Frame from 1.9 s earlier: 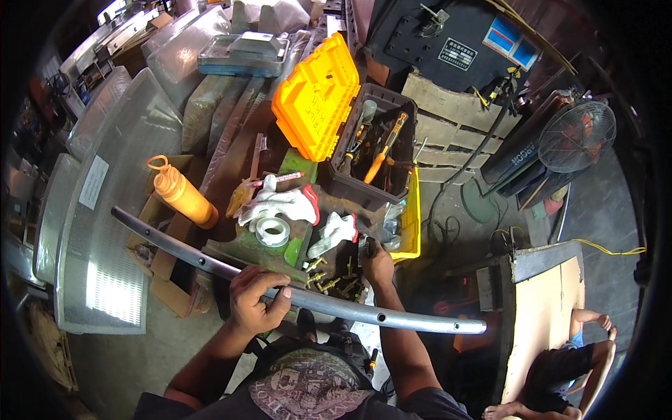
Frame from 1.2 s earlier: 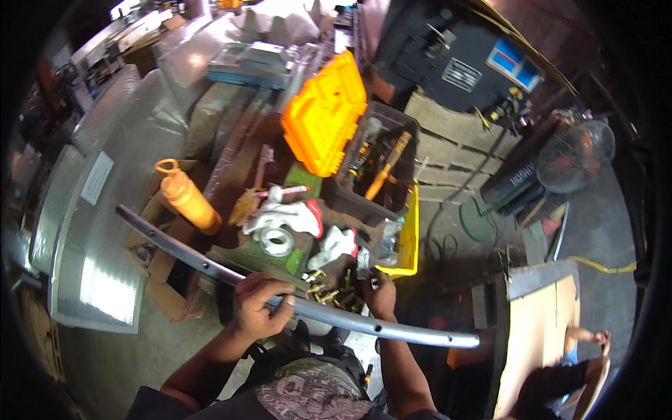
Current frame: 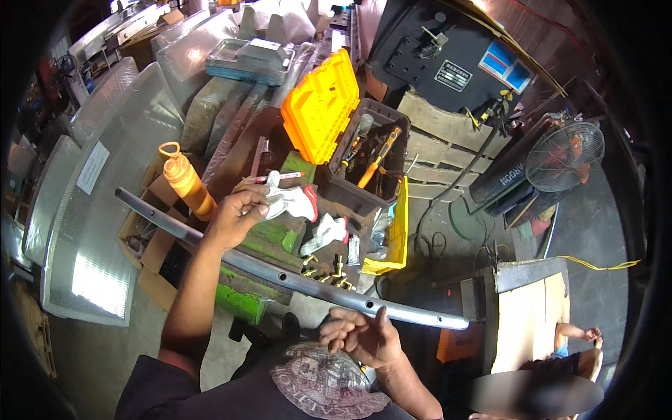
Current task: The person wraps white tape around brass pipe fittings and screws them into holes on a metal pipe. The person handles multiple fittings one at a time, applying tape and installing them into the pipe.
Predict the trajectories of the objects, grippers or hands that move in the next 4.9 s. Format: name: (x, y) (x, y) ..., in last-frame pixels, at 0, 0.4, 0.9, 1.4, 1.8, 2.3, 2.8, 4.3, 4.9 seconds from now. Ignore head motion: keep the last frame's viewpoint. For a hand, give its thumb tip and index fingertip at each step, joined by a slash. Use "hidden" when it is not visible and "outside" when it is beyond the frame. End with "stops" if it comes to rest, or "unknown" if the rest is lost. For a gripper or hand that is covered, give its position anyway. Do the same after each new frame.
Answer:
white thread seal tape spool: (250, 210) (258, 209) (354, 346) (378, 342) (408, 372) (422, 369) (455, 389) (443, 383) (453, 379)
brass valve fitting: hidden hidden hidden hidden hidden (390, 340) (439, 382) (431, 369) (428, 367)
left hand: (269, 211)/(268, 207) (272, 212)/(270, 208) (338, 358)/(340, 350) (337, 308)/(335, 297) (343, 286)/(341, 282) (387, 344)/(388, 339) (437, 399)/(447, 368) (437, 375)/(440, 365) (427, 377)/(431, 362)
right hand: (389, 308)/(330, 312) (358, 315)/(339, 308) (350, 367)/(346, 330) (377, 336)/(372, 338) (403, 367)/(401, 373) (414, 379)/(421, 357) (435, 402)/(472, 370) (435, 387)/(442, 367) (448, 373)/(450, 369)

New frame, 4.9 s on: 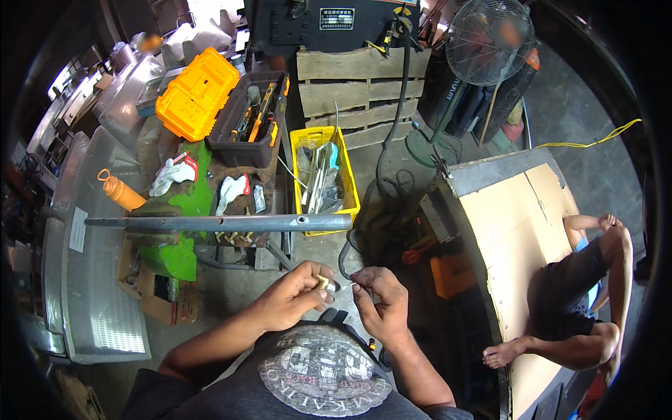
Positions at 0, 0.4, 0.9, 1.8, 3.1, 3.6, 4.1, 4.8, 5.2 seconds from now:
white thread seal tape spool: (370, 295) hidden hidden hidden hidden hidden hidden (350, 298) (348, 307)
brass valve fitting: (324, 283) (323, 295) (320, 301) (338, 295) (327, 302) (331, 285) stops
left hand: (326, 295)/(330, 278) (321, 292)/(331, 276) (324, 289)/(342, 282) (339, 296)/(350, 281) (326, 301)/(331, 286) (328, 292)/(329, 280) (331, 291)/(334, 275) (322, 285)/(310, 276) (326, 284)/(316, 277)
right hand: (355, 288)/(354, 281) (344, 293)/(340, 283) (340, 299)/(333, 283) (351, 294)/(342, 278) (348, 295)/(350, 284) (344, 298)/(344, 286) (342, 296)/(345, 286) (332, 306)/(347, 266) (326, 320)/(336, 276)

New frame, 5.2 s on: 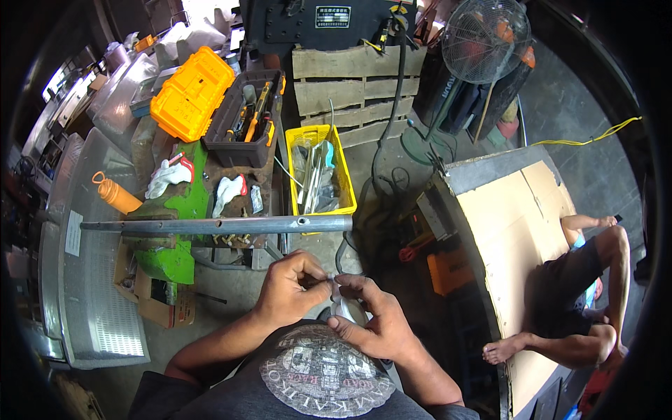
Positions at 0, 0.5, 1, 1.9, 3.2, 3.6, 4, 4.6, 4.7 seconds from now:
white thread seal tape spool: (352, 309) (350, 304) (354, 300) (331, 301) (330, 301) (333, 303) (331, 305) (344, 302) (347, 305)
brass valve fitting: (330, 283) (337, 284) (337, 286) (298, 278) (301, 260) (310, 263) (309, 274) (320, 291) (320, 290)
left hand: (327, 286)/(318, 279) (332, 292)/(331, 276) (335, 293)/(332, 274) (302, 285)/(299, 263) (300, 289)/(304, 275) (301, 290)/(303, 270) (307, 295)/(305, 257) (310, 296)/(321, 277) (311, 298)/(322, 279)
right hand: (330, 323)/(339, 278) (342, 321)/(345, 282) (351, 314)/(351, 279) (331, 276)/(313, 264) (333, 275)/(315, 263) (336, 276)/(317, 263) (328, 291)/(320, 270) (340, 306)/(329, 273) (339, 323)/(331, 278)

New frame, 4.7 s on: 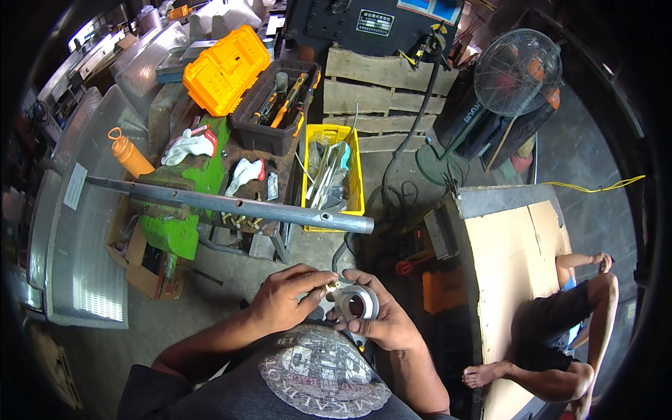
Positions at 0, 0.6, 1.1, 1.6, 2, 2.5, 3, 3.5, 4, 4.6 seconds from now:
white thread seal tape spool: (357, 304) (368, 298) (367, 287) (352, 290) (338, 295) (337, 295) (345, 286) (346, 283) (370, 276) (373, 288)
brass valve fitting: (331, 287) (340, 298) (338, 306) (333, 299) (325, 312) (324, 308) (325, 298) (330, 300) (339, 308) (338, 302)
left hand: (320, 293)/(336, 276) (323, 308)/(339, 287) (331, 324)/(341, 300) (328, 321)/(336, 290) (327, 328)/(339, 302) (326, 325)/(345, 301) (326, 313)/(343, 277) (329, 313)/(343, 279) (341, 309)/(353, 285) (337, 305)/(352, 286)
right hand: (348, 321)/(343, 277) (362, 315)/(363, 269) (350, 305)/(358, 264) (360, 275)/(348, 263) (350, 285)/(352, 257) (340, 310)/(342, 287) (343, 307)/(354, 291) (341, 309)/(333, 284) (358, 312)/(337, 295) (351, 324)/(335, 311)

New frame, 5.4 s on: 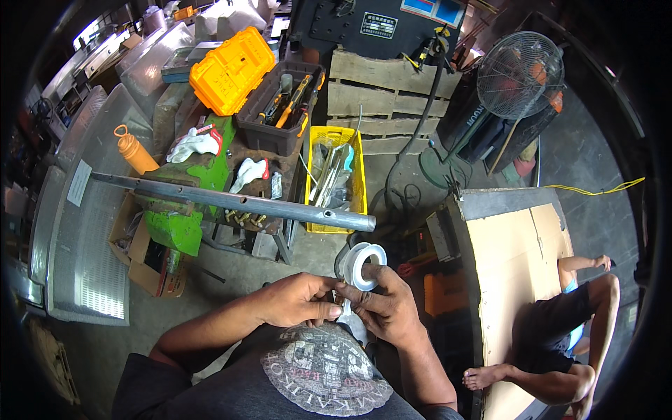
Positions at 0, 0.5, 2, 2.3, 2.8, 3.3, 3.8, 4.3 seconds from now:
brass valve fitting: (337, 299) (339, 307) (335, 307) (335, 307) (336, 306) (330, 307) (331, 285) (341, 275)
left hand: (340, 312)/(340, 310) (331, 319)/(340, 321) (337, 317)/(357, 297) (342, 321)/(356, 300) (335, 303)/(355, 297) (330, 294)/(351, 288) (324, 278)/(341, 280) (324, 275)/(346, 270)
right hand: (353, 307)/(337, 286) (348, 312)/(343, 291) (344, 310)/(340, 287) (345, 310)/(340, 287) (347, 309)/(342, 289) (346, 312)/(340, 293) (335, 303)/(336, 283) (340, 298)/(344, 283)

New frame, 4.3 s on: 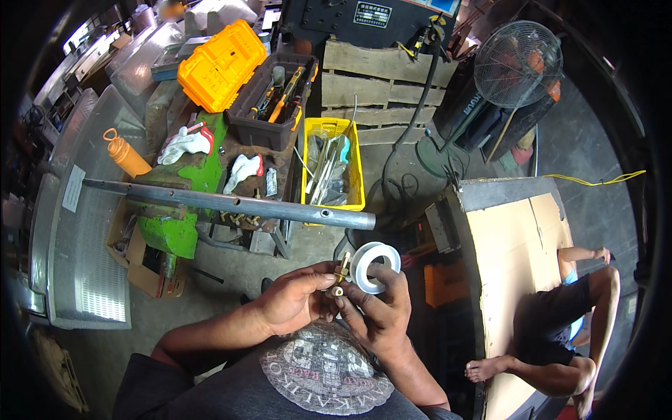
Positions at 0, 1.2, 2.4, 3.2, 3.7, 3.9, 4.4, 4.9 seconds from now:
white thread seal tape spool: (375, 268) (388, 268) (383, 259) (398, 279) (405, 280) (403, 282) (399, 284) (374, 269)
brass valve fitting: (341, 277) (345, 280) (329, 277) (353, 325) (360, 316) (360, 316) (357, 316) (345, 297)
left hand: (324, 278)/(346, 271) (345, 302)/(351, 272) (344, 285)/(341, 268) (348, 315)/(365, 304) (358, 323)/(361, 299) (355, 326)/(355, 301) (355, 330)/(348, 305) (340, 308)/(331, 284)
right hand: (340, 301)/(344, 286) (353, 305)/(360, 289) (346, 290)/(354, 274) (352, 323)/(361, 301) (356, 325)/(368, 302) (355, 327)/(367, 304) (355, 330)/(364, 305) (357, 300)/(357, 278)

